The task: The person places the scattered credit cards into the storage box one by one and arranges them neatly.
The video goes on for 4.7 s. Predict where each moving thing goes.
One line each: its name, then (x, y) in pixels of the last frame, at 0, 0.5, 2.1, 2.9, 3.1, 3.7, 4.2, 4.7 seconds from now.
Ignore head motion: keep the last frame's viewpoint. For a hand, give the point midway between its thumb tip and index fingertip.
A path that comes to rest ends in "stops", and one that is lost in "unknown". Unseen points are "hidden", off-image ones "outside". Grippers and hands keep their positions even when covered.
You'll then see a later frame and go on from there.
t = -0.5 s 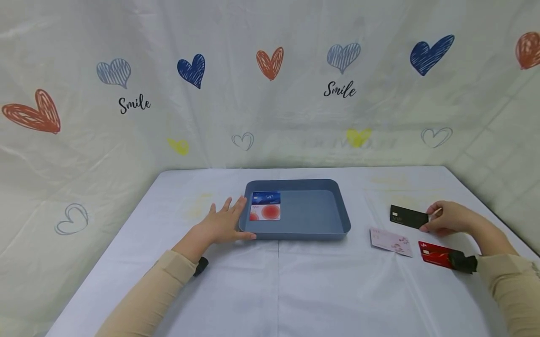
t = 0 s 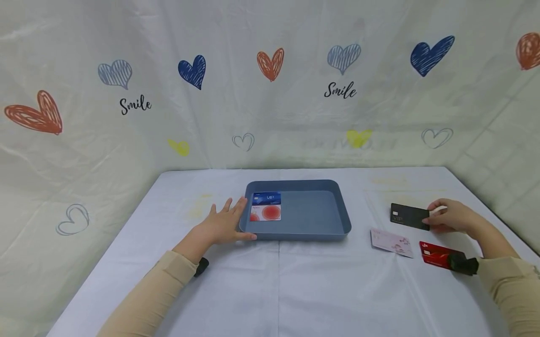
black credit card: hidden (408, 214) hidden (344, 195) (336, 197) (315, 202) (298, 208) (282, 220)

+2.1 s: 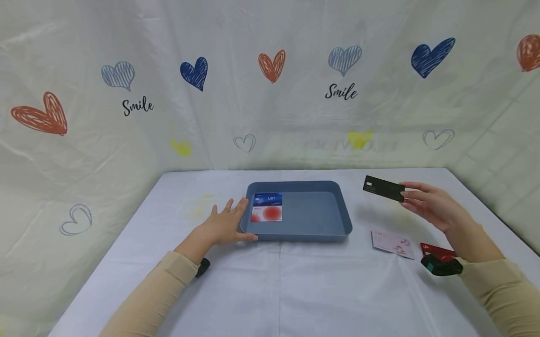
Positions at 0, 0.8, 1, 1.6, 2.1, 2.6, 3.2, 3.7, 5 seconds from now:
black credit card: hidden (345, 196) (337, 197) (316, 203) (298, 208) (283, 220) (273, 225) (269, 224) (267, 226)

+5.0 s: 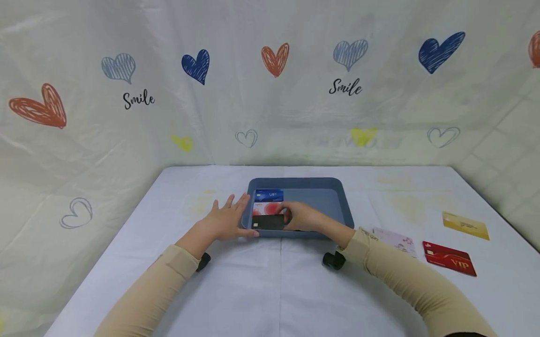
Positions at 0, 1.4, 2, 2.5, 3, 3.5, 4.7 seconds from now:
right hand: (286, 225) (287, 226) (289, 218) (316, 208) (355, 203) (389, 215) (420, 247)

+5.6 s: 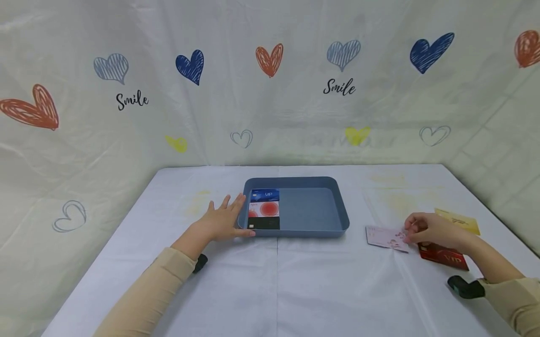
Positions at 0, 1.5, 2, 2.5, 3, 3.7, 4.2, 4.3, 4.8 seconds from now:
pink floral credit card: (387, 239) (393, 230) (396, 212) (381, 197) (355, 193) (327, 190) (310, 193) (309, 192) (298, 191)
right hand: (411, 236) (412, 225) (418, 209) (403, 195) (374, 191) (344, 186) (329, 189) (327, 188) (317, 187)

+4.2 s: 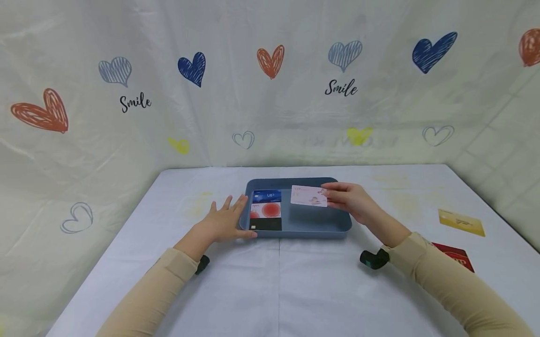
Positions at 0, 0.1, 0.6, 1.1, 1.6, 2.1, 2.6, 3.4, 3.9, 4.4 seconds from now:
pink floral credit card: (309, 196) (307, 195) (297, 193) (289, 192) (291, 186) (293, 191) stops
right hand: (330, 190) (328, 189) (318, 187) (310, 186) (310, 182) (312, 184) (315, 184) (312, 191) stops

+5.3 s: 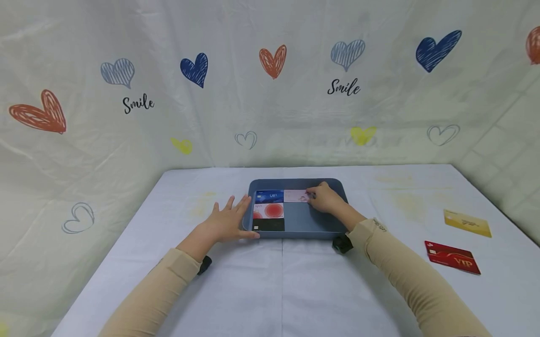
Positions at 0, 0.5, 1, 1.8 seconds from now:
right hand: (316, 195) (321, 194) (331, 187) (376, 184)

